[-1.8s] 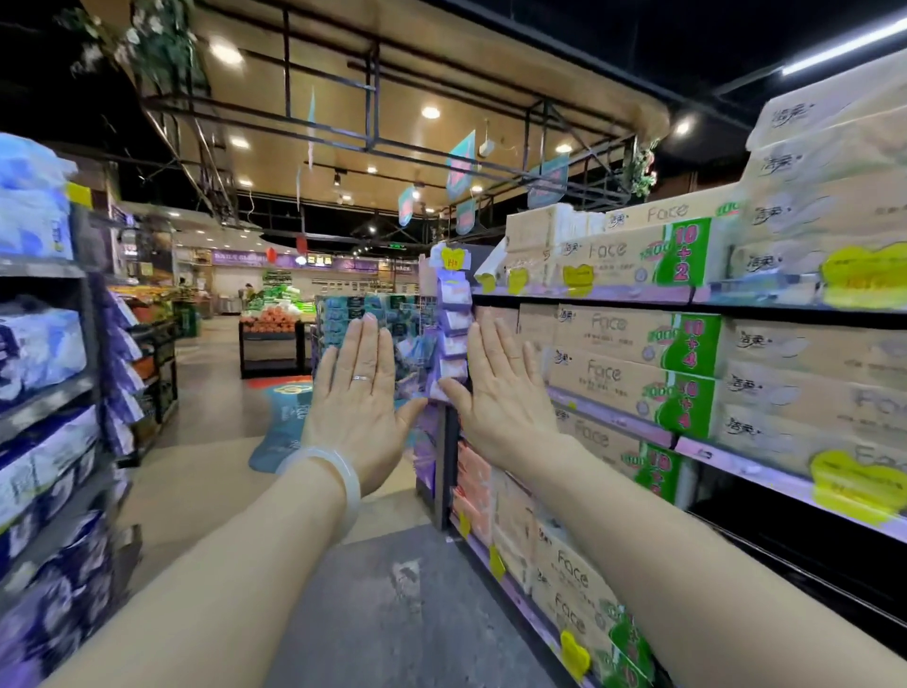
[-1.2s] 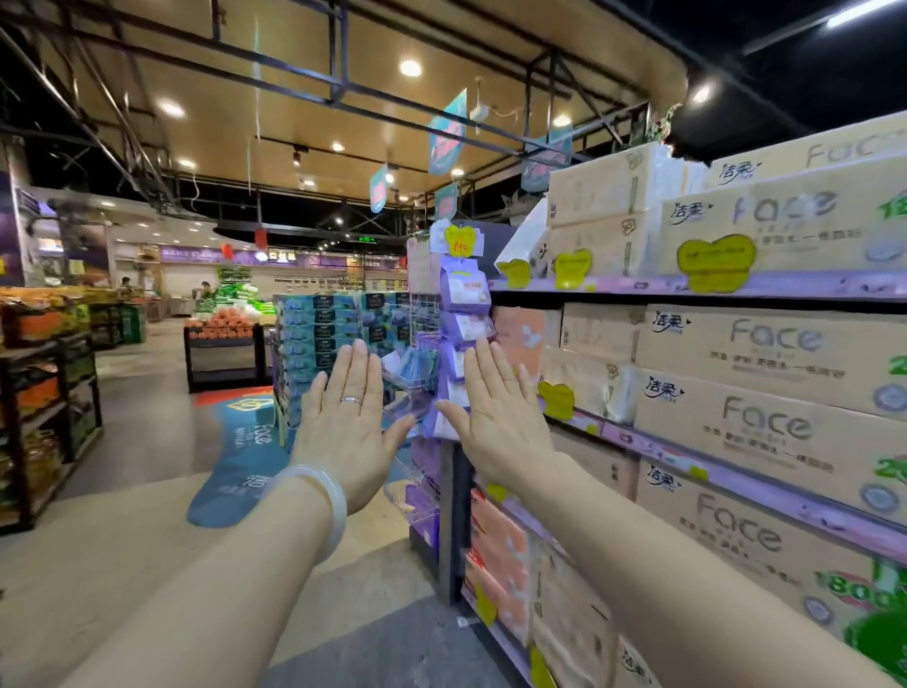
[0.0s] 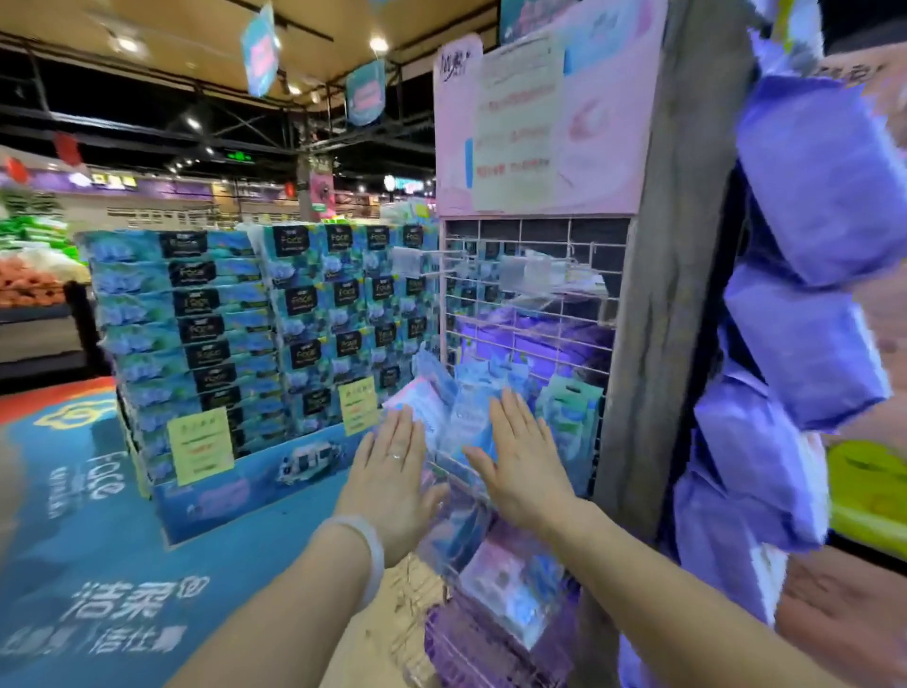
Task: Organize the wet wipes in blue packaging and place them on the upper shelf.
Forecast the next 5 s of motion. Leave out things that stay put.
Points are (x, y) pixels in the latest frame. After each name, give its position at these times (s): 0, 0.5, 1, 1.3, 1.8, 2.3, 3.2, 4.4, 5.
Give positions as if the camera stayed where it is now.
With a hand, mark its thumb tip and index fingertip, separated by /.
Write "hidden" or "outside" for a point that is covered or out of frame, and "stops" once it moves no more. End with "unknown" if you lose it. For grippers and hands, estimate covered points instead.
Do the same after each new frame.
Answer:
bunch of blue EDI wet wipe packs: (472, 414) (472, 414) (471, 417) (479, 378) (480, 347) (480, 388) (479, 331) (432, 338) (437, 342)
bunch of green wet wipe packs: (570, 423) (570, 423) (570, 423) (570, 423) (570, 423) (570, 423) (570, 423) (463, 433) (489, 416)
left hand: (444, 475)/(417, 413) (434, 398)/(414, 343) (450, 374)/(451, 365) (467, 329)/(472, 330) (477, 358)/(480, 351) (482, 376)/(471, 377) (470, 340)/(477, 322) (432, 343)/(442, 338) (440, 350)/(441, 340)
right hand: (465, 445)/(491, 394) (443, 393)/(481, 363) (463, 415)/(490, 396) (472, 377)/(488, 362) (492, 317)/(509, 325) (564, 408)/(571, 399) (485, 328)/(518, 333) (471, 470)/(512, 434) (511, 466)/(579, 463)

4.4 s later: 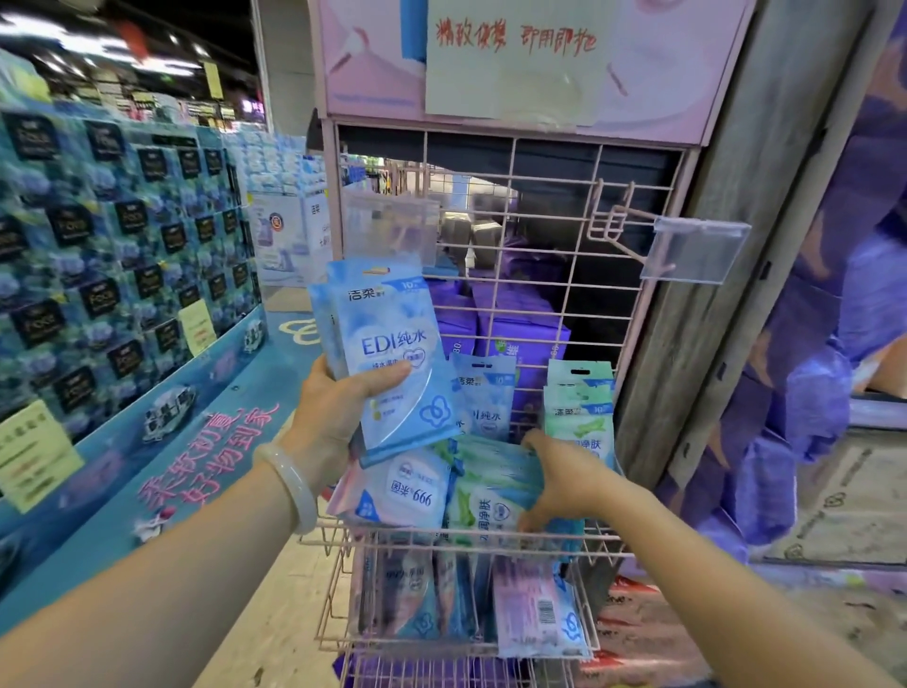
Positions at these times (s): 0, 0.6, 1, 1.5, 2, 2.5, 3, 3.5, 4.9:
bunch of blue EDI wet wipe packs: (388, 357) (418, 365) (386, 364) (309, 375) (284, 385) (325, 387) (396, 388) (346, 358) (239, 384)
bunch of green wet wipe packs: (503, 489) (572, 459) (578, 443) (556, 443) stops
thick pink-and-blue lidded wipe pack: (397, 489) (397, 489) (397, 489) (397, 489) (397, 489) (397, 489) (397, 489) (397, 489) (376, 397)
left hand: (407, 369)/(385, 349) (435, 380)/(414, 359) (404, 376)/(392, 358) (328, 384)/(318, 361) (301, 391)/(292, 367) (336, 399)/(329, 373) (378, 384)/(367, 377) (339, 372)/(360, 348) (246, 395)/(256, 363)
right hand: (516, 529)/(519, 450) (569, 499)/(625, 456) (528, 485)/(619, 404) (448, 422)/(466, 398) (469, 405)/(491, 403) (434, 415)/(465, 393) (440, 361)/(413, 375) (347, 298)/(341, 322) (375, 432)/(366, 354)

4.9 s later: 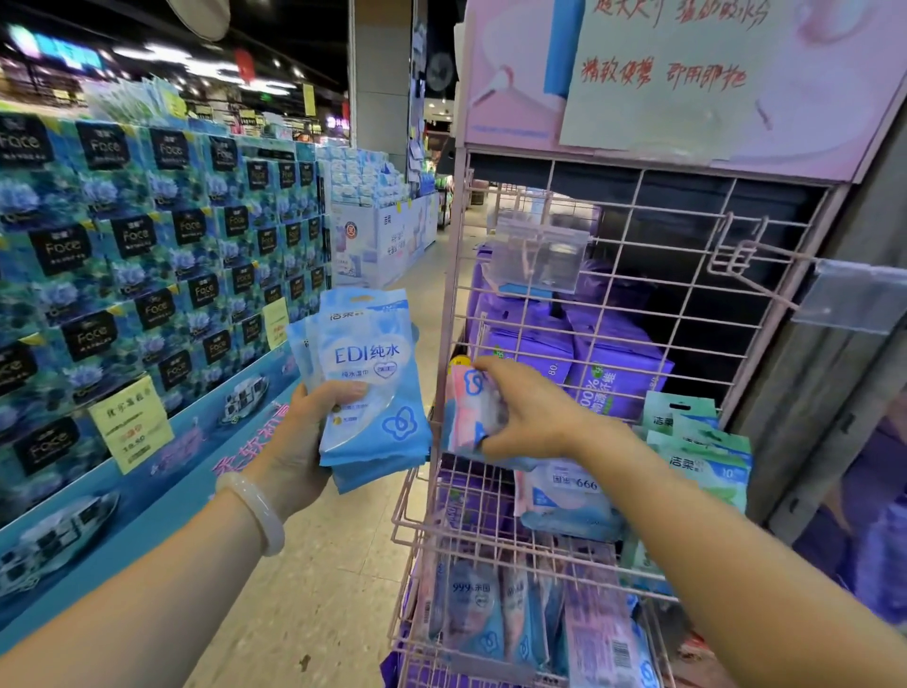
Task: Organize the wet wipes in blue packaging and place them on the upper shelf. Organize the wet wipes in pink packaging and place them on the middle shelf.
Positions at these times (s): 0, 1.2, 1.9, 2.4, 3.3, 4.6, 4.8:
bunch of blue EDI wet wipe packs: (363, 386) (468, 452) (462, 454) stops
bunch of green wet wipe packs: (697, 465) (697, 465) (697, 465) (697, 465) (708, 485) (692, 497) (692, 497)
thick pink-and-blue lidded wipe pack: (485, 411) (579, 460) (579, 460) (572, 467) (572, 494) stops
left hand: (374, 397)/(376, 367) (467, 487)/(461, 399) (486, 456)/(481, 409) (563, 462)/(544, 407) (714, 533)/(658, 470) (485, 632)/(489, 622) (469, 682)/(471, 667)
right hand: (476, 445)/(468, 368) (450, 413)/(478, 388) (491, 376)/(472, 393) (604, 423)/(610, 410) (736, 435)/(702, 439) (581, 674)/(581, 678) outside

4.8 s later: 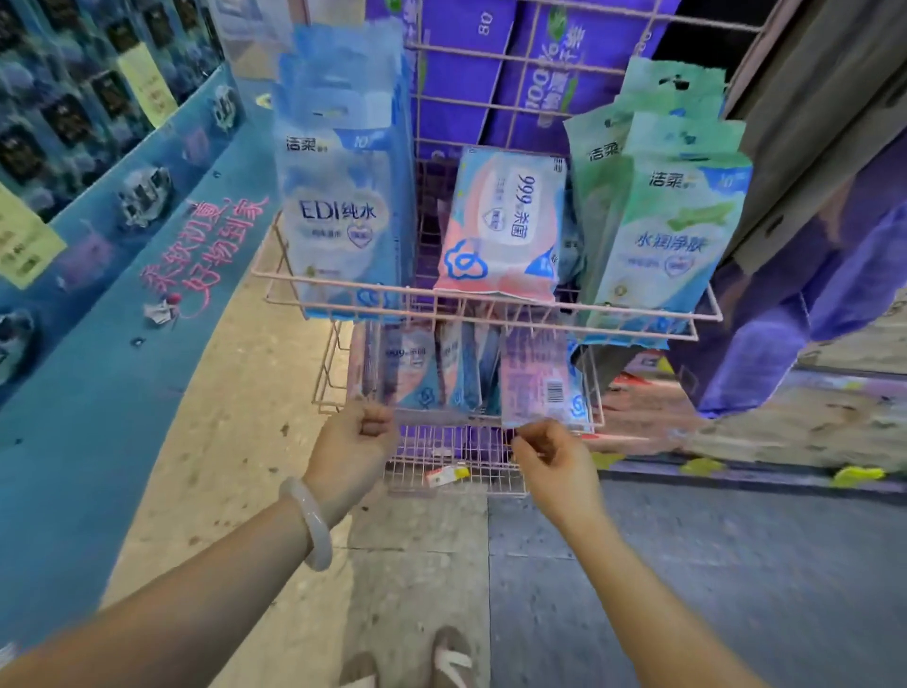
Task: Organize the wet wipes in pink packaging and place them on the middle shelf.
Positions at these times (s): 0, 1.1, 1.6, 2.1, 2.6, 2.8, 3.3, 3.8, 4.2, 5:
bunch of slim pink wet wipe packs: (475, 372) (469, 421) (378, 450) (410, 427) (368, 463) (371, 457) (407, 454) (299, 484) (293, 462) (376, 436)
left hand: (396, 432)/(398, 420) (467, 418)/(474, 404) (373, 446)/(372, 439) (357, 414)/(386, 415) (370, 450)/(362, 449) (374, 446)/(363, 444) (389, 419)/(425, 431) (313, 501)/(319, 466) (314, 475)/(320, 443) (340, 416)/(385, 417)
right hand: (515, 443)/(511, 436) (503, 445)/(482, 443) (456, 384)/(478, 389) (446, 458)/(436, 452) (462, 369)/(495, 372) (500, 345)/(501, 358) (423, 453)/(416, 453) (353, 367)/(388, 363) (414, 366)/(411, 366) (401, 435)/(413, 417)

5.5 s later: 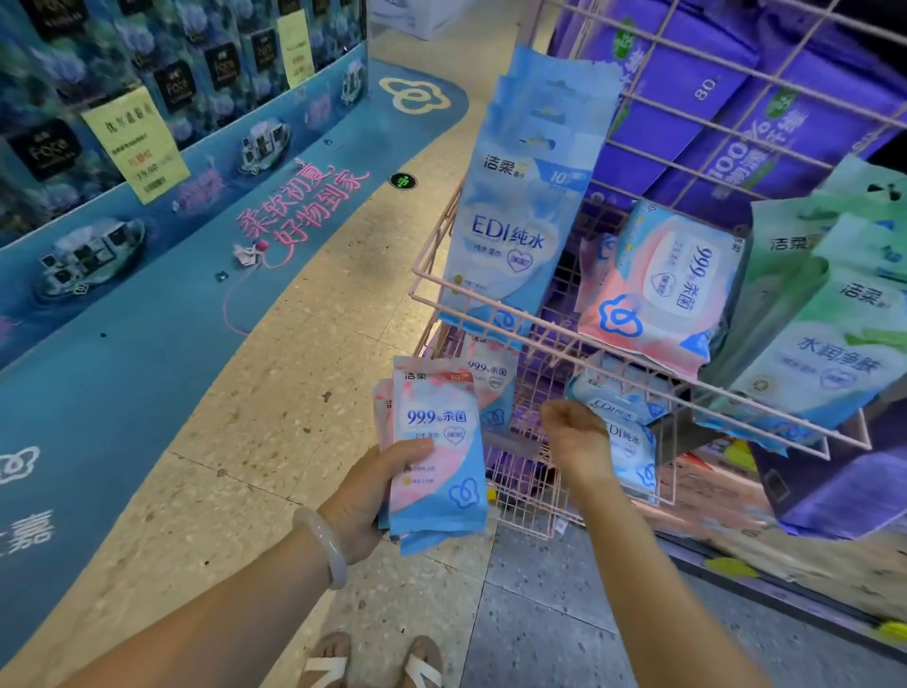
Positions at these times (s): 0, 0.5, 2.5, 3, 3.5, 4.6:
bunch of slim pink wet wipe packs: (434, 451) (397, 454) hidden (421, 460) (388, 461) (460, 471)
thick pink-and-blue lidded wipe pack: (663, 287) (663, 287) (653, 273) (611, 494) (500, 384) (528, 409)
thick pink-and-blue lidded wipe pack: hidden hidden hidden (655, 293) (655, 293) (636, 229)
left hand: (442, 453)/(446, 442) (394, 455)/(407, 442) unknown
right hand: (544, 406)/(539, 420) (475, 406)/(489, 400) (575, 288)/(727, 225) (624, 576)/(644, 398) (522, 413)/(541, 381) (608, 256)/(643, 179)

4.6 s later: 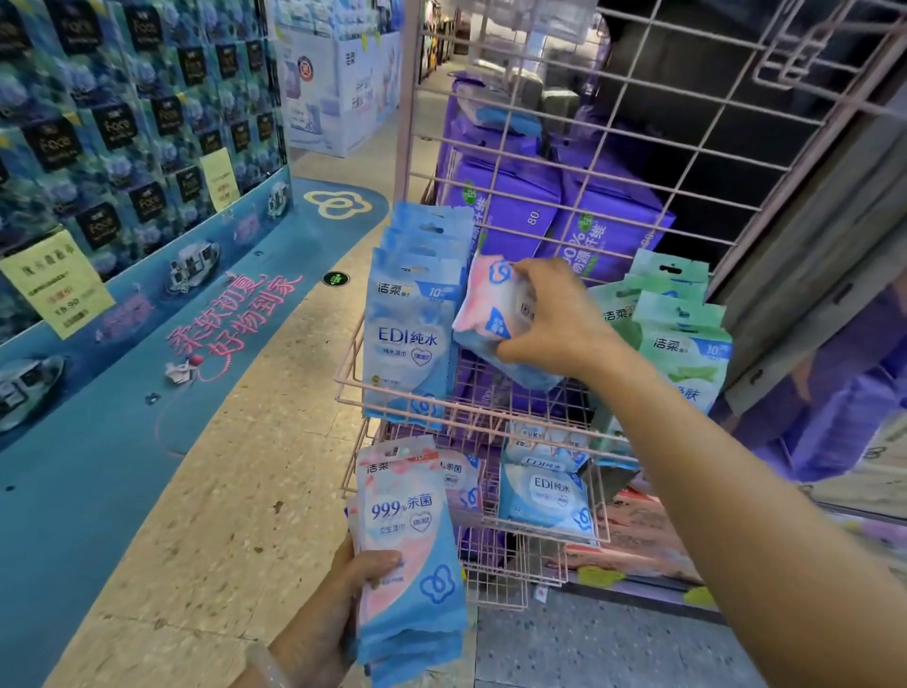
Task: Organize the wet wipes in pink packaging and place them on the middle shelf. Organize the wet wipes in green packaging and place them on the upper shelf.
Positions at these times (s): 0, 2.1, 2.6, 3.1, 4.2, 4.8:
bunch of slim pink wet wipe packs: (407, 553) (584, 269) (538, 322) (538, 327) (528, 336) (528, 336)
bunch of green wet wipe packs: (669, 340) (669, 340) (669, 340) (669, 340) (659, 366) (657, 360)
thick pink-and-blue lidded wipe pack: (507, 321) (483, 456) stops
right hand: (491, 343)/(507, 282) (565, 346)/(586, 270) (528, 370)/(553, 308) (518, 376)/(545, 334) (766, 296)/(673, 313) (729, 297)/(686, 313)

